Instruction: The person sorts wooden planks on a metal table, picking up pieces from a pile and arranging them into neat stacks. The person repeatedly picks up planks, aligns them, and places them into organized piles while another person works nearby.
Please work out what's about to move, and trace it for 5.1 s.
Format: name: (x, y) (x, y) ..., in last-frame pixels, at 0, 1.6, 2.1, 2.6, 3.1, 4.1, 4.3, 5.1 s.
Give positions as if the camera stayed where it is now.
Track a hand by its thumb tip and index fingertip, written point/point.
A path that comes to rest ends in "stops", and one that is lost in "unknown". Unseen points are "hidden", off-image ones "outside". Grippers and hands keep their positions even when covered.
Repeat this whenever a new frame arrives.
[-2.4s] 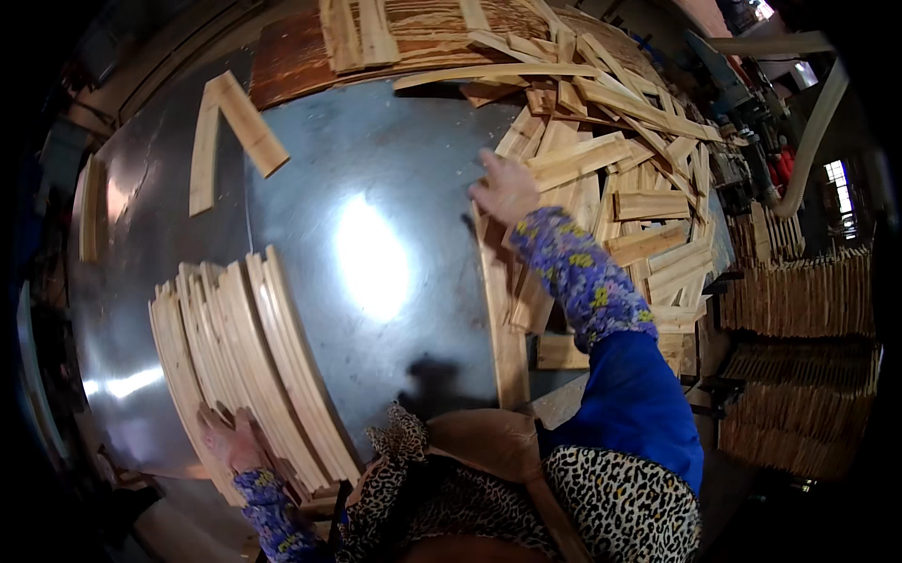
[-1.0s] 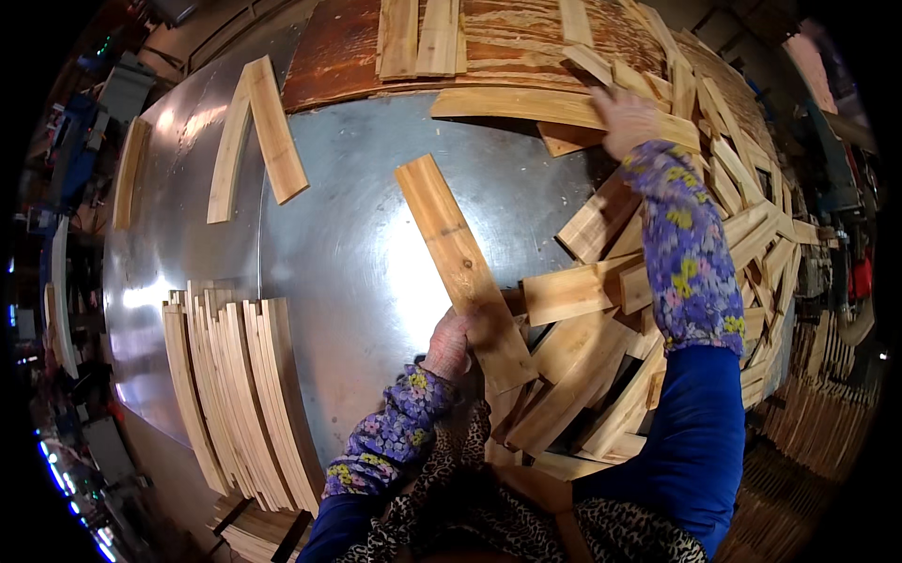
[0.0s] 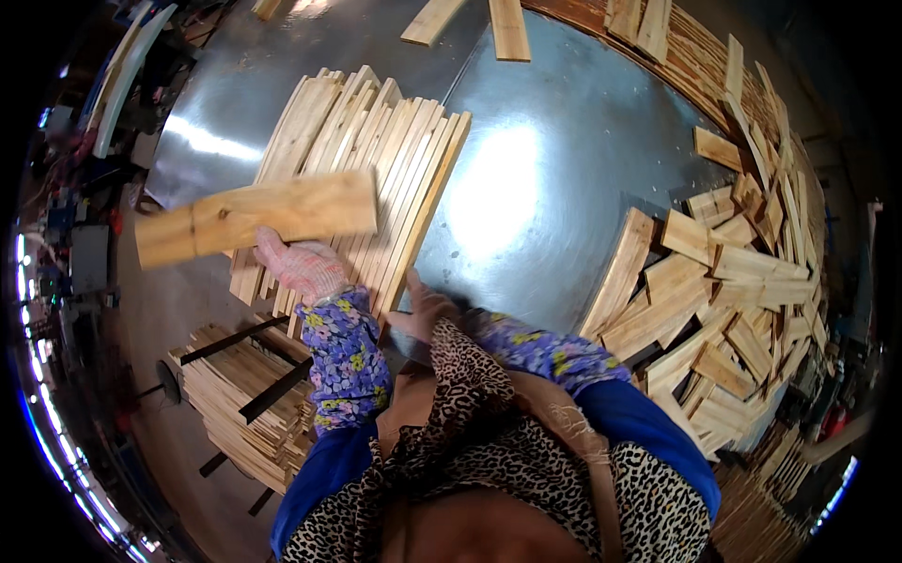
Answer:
knotty wooden plank: (261, 215) (274, 288) (274, 288) hidden hidden hidden hidden hidden
long golden plank: (430, 204) (469, 220) (331, 198) (289, 206) (310, 217) stops
pale wooden plank: hidden (697, 280) (612, 251) (580, 237) (550, 262) (457, 232) (457, 232) hidden
brown-streaked plank: (620, 274) (620, 274) (620, 274) (620, 274) (620, 274) (598, 267) (590, 257) (491, 231)
pale wooden plank: hidden hidden hidden hidden (752, 290) (752, 290) (752, 290) (672, 267)
left hand: (266, 227)/(270, 216) (446, 301)/(431, 250) (322, 205)/(332, 187) (300, 190)/(321, 184) (393, 217)/(389, 209) (565, 310)/(557, 292) (572, 286)/(562, 277) (617, 307)/(603, 291)
right hand: (397, 312)/(419, 277) (655, 342)/(647, 325) (600, 319)/(606, 309) (446, 304)/(464, 279) (546, 301)/(540, 273) (632, 228)/(625, 221) (684, 249)/(705, 252) (653, 297)/(654, 284)

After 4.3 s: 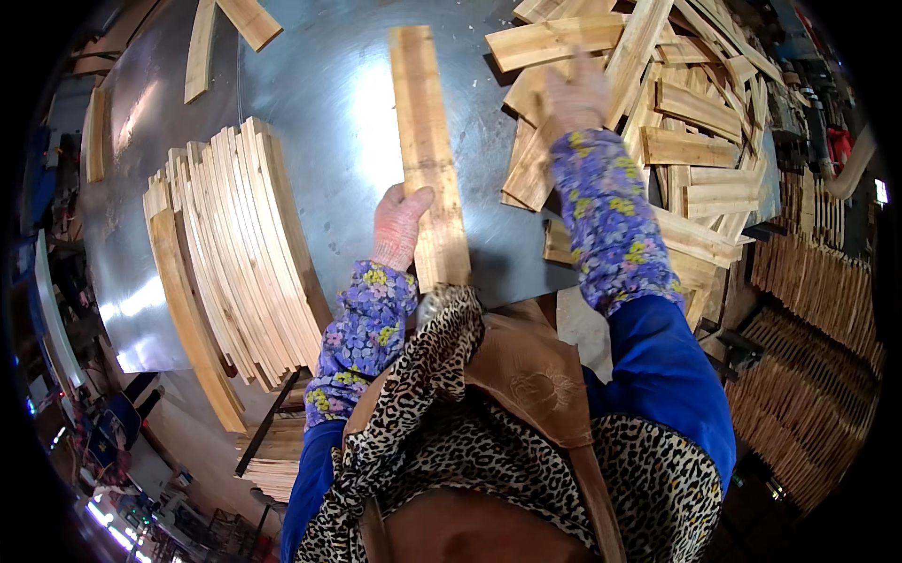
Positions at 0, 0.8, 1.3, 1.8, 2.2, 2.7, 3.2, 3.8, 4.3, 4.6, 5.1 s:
brown-streaked plank: (427, 155) (305, 213) hidden hidden hidden hidden hidden hidden hidden hidden hidden
pale wooden plank: (637, 56) (510, 104) (306, 221) (306, 221) hidden hidden hidden hidden hidden hidden hidden
light wooden plank: (555, 39) (555, 39) (514, 17) (396, 143) (319, 219) (319, 219) hidden hidden hidden hidden hidden
knotted pine plank: hidden (587, 107) (587, 107) (587, 107) (553, 95) (323, 227) (323, 227) (342, 195) (319, 180) hidden hidden
tan wooden plank: hidden hidden hidden hidden (593, 85) (453, 153) (443, 150) (457, 158) (404, 129) hidden hidden
tan wooden plank: hidden hidden hidden hidden hidden (549, 111) (482, 145) (464, 140) (414, 122) hidden hidden
large bundle of planks: (237, 260) (237, 260) (237, 260) (237, 260) (237, 260) (237, 260) (237, 260) (237, 260) (237, 260) (237, 260) (299, 234)
left hand: (432, 195)/(426, 190) (493, 184)/(477, 175) (369, 266)/(331, 250) (403, 258)/(383, 240) (409, 216)/(386, 192) (451, 232)/(436, 220) (447, 226)/(433, 218) (433, 281)/(413, 271) (435, 234)/(400, 211) (382, 246)/(349, 228) (216, 316)/(203, 311)
right hand: (543, 73)/(574, 60) (537, 145)/(538, 128) (555, 52)/(542, 14) (532, 57)/(578, 42) (544, 123)/(557, 102) (551, 114)/(595, 108) (508, 138)/(500, 133) (449, 157)/(462, 137) (418, 163)/(436, 155) (439, 163)/(449, 142) (544, 128)/(570, 116)

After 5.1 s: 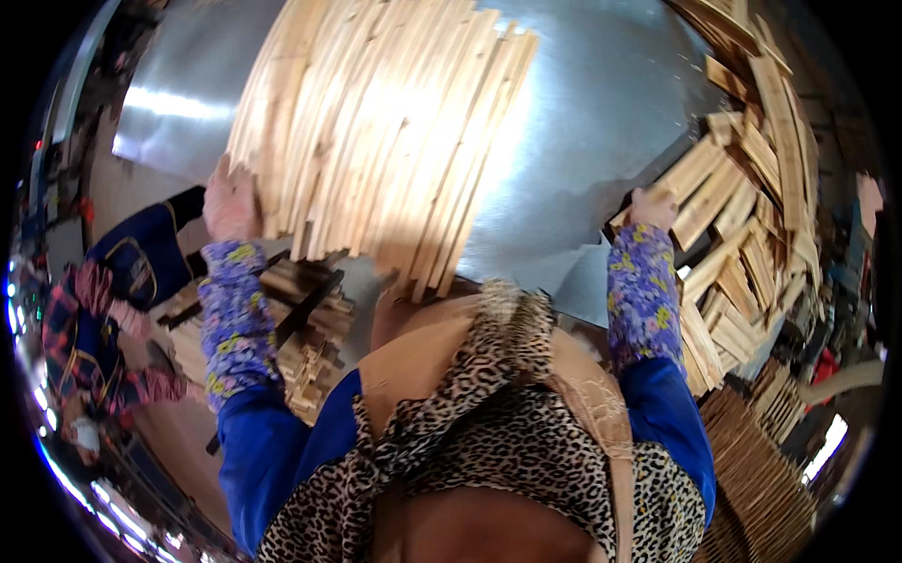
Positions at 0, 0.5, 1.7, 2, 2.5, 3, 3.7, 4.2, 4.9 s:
large bundle of planks: (374, 141) (388, 151) outside (515, 16) (422, 138) (370, 126) (304, 126) (247, 83) (247, 83)
long wide plank: hidden hidden hidden hidden (592, 28) (592, 28) (592, 28) (522, 45) outside
left hand: (246, 173)/(232, 160) (305, 247)/(317, 238) outside (363, 47)/outside (340, 186)/(341, 159) (246, 138)/(218, 144) (198, 133)/(179, 133) (523, 94)/(530, 87) outside
right hand: (638, 191)/(662, 195) (475, 217)/(507, 186) (684, 38)/(667, 9) (593, 61)/(619, 26) (500, 211)/(521, 179) (460, 156)/(492, 133) (453, 119)/(449, 77) (549, 48)/(560, 64) (594, 180)/(606, 164)

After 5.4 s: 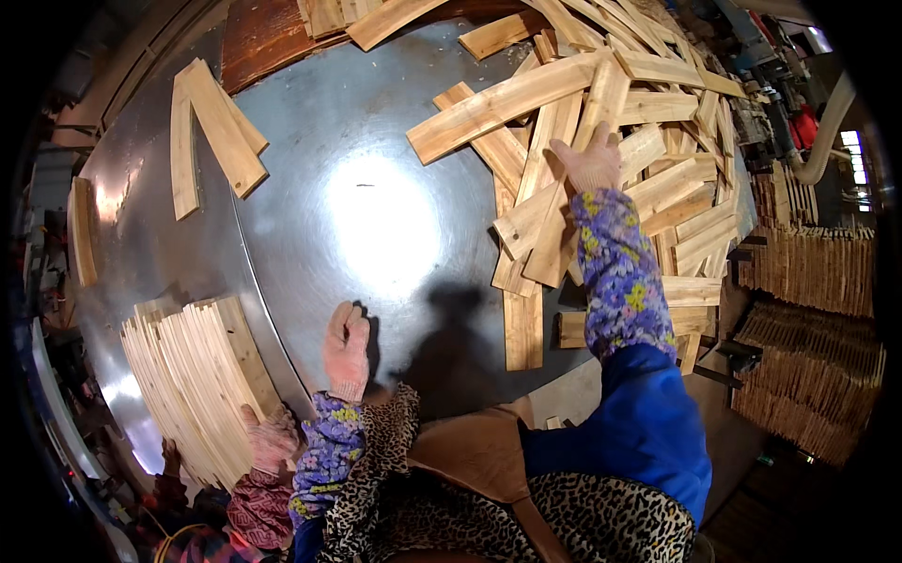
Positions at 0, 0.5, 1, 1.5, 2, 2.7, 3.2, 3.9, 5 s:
knotted pine plank: (581, 162) (382, 234) (309, 292) (334, 298) (330, 298) (337, 304) (329, 319) (335, 365) (340, 333)
light wooden plank: (507, 101) (439, 144) (262, 242) (265, 350) (303, 294) (301, 330) (296, 442) (290, 511) (356, 418)
pale wooden plank: hidden hidden hidden (457, 115) (457, 115) (415, 166) (341, 334) (333, 387) (357, 352)
golden wooden plank: hidden hidden hidden hidden (480, 90) (432, 201) (375, 316) (343, 390) (365, 353)
left hand: (360, 320)/(350, 304) (409, 278)/(410, 271) (337, 337)/(336, 322) (364, 344)/(363, 330) (398, 343)/(366, 334) (388, 343)/(363, 326) (379, 370)/(350, 347) (350, 393)/(366, 376) (396, 395)/(336, 368)
right hand: (555, 146)/(596, 126) (473, 157)/(454, 124) (332, 184)/(341, 174) (344, 249)/(354, 232) (391, 263)/(371, 226) (441, 191)/(428, 185) (376, 267)/(374, 267) (345, 368)/(346, 343) (549, 208)/(602, 205)

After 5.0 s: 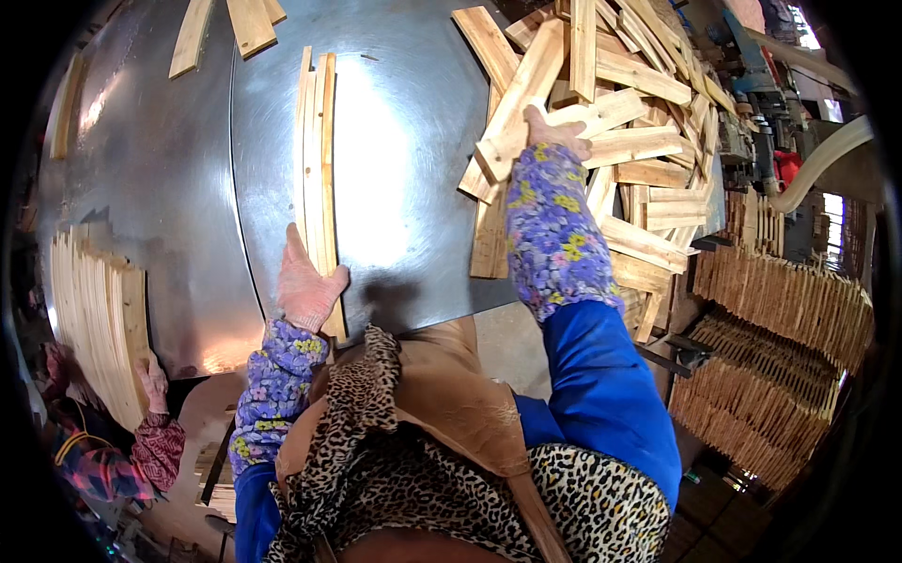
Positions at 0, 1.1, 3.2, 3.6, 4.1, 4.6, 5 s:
knotted pine plank: (303, 183) (292, 162) hidden hidden hidden hidden hidden
light wooden plank: (311, 183) (301, 162) hidden hidden hidden hidden hidden
pale wooden plank: (320, 183) (313, 158) hidden hidden hidden hidden hidden
golden wooden plank: (330, 183) (323, 157) hidden hidden hidden hidden hidden
wide pine plank: (521, 101) (525, 67) (293, 102) outside outside outside outside
orange-grained plank: (582, 45) (582, 45) (582, 45) outside outside outside (401, 38)
left hand: (342, 269)/(286, 225) (332, 259)/(271, 222) (350, 204)/(358, 180) (326, 73)/(321, 77) outside (404, 13)/outside (384, 95)/(394, 92)
right hand: (541, 119)/(590, 136) (479, 99)/(514, 82) (361, 88)/(362, 76) outside/(463, 0) outside outside (506, 135)/(534, 101)

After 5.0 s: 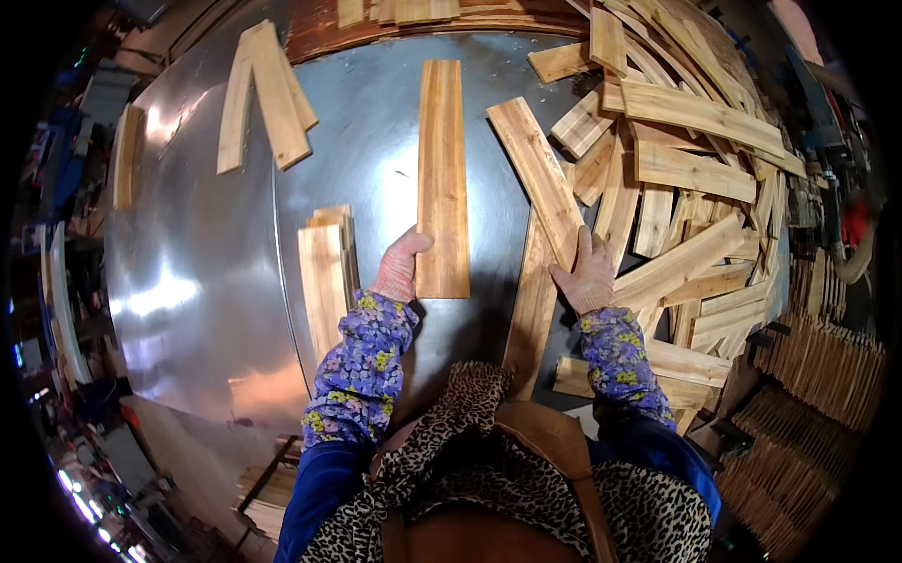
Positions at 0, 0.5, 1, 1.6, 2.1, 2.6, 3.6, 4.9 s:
orange-grained plank: (443, 179) (365, 283) (365, 368) (260, 340) (264, 376) stops
red-knotted plank: (538, 180) (413, 296) (363, 445) (363, 445) (403, 345) (345, 385) (401, 378) (365, 343)
pale wooden plank: (676, 267) (676, 267) (676, 267) (655, 261) (643, 245) (489, 319) (432, 320) (395, 313)
speckled wooden plank: (533, 303) (533, 303) (533, 303) (533, 303) (533, 303) (533, 303) (533, 303) (409, 318)
left hand: (430, 241)/(444, 223) (382, 371)/(368, 339) (341, 378)/(315, 354) (274, 373)/(240, 363) (437, 367)/(394, 346) (368, 393)/(317, 370) (474, 380)/(414, 362) (409, 383)/(358, 358)
right hand: (557, 262)/(587, 227) (420, 353)/(443, 298) (345, 352)/(341, 320) (595, 300)/(606, 262) (612, 261)/(614, 238) (484, 304)/(490, 284) (450, 353)/(467, 312) (431, 372)/(437, 332)

